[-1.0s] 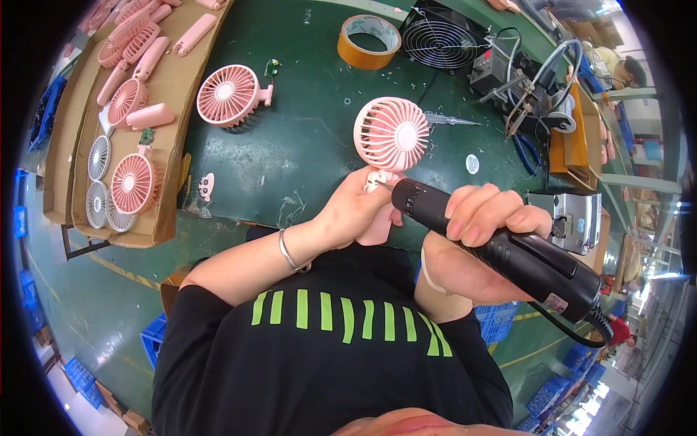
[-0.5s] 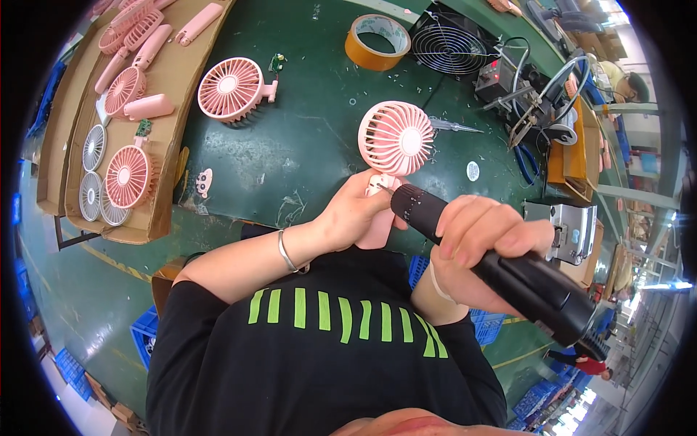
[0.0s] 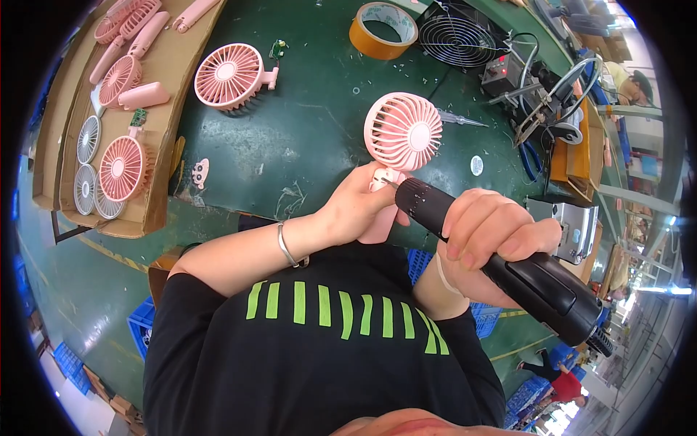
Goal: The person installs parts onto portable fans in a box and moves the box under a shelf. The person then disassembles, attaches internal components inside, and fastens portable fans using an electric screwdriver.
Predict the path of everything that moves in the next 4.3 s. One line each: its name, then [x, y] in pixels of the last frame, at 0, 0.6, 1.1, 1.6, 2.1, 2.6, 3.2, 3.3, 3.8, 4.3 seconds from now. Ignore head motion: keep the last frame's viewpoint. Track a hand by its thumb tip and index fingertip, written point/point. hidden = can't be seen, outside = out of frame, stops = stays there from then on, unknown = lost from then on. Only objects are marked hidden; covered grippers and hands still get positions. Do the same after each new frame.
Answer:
pink handheld fan: [396, 156] [413, 165] [456, 162] [444, 46] hidden hidden hidden hidden hidden hidden
black electric screwdriver: [506, 262] [497, 318] [520, 313] [495, 253] [497, 256] [457, 241] [469, 230] [474, 231] [476, 236] [498, 232]
left hand: [404, 187]/[415, 184] [400, 196]/[405, 185] [386, 188]/[391, 153] [344, 72]/[335, 58] [404, 75]/[407, 45] [178, 85]/[172, 57] [158, 117]/[159, 102] [157, 122]/[159, 96] [322, 190]/[337, 188] [336, 194]/[349, 184]
right hand: [550, 314]/[514, 250] [507, 341]/[464, 306] [501, 305]/[508, 285] [509, 256]/[465, 200] [507, 274]/[463, 204] [433, 246]/[435, 201] [511, 272]/[435, 190] [515, 272]/[440, 186] [514, 264]/[442, 187] [532, 273]/[461, 187]

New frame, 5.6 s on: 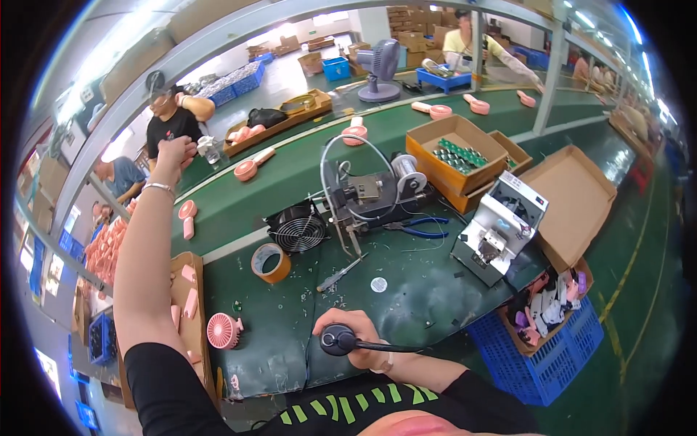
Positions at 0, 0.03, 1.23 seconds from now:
black electric screwdriver: [339, 339] [337, 341] [333, 352]
left hand: [188, 137]/[191, 139] [185, 139]/[188, 141] [218, 226]/[208, 212]
right hand: [361, 343]/[318, 328] [361, 343]/[317, 329] [361, 360]/[315, 338]

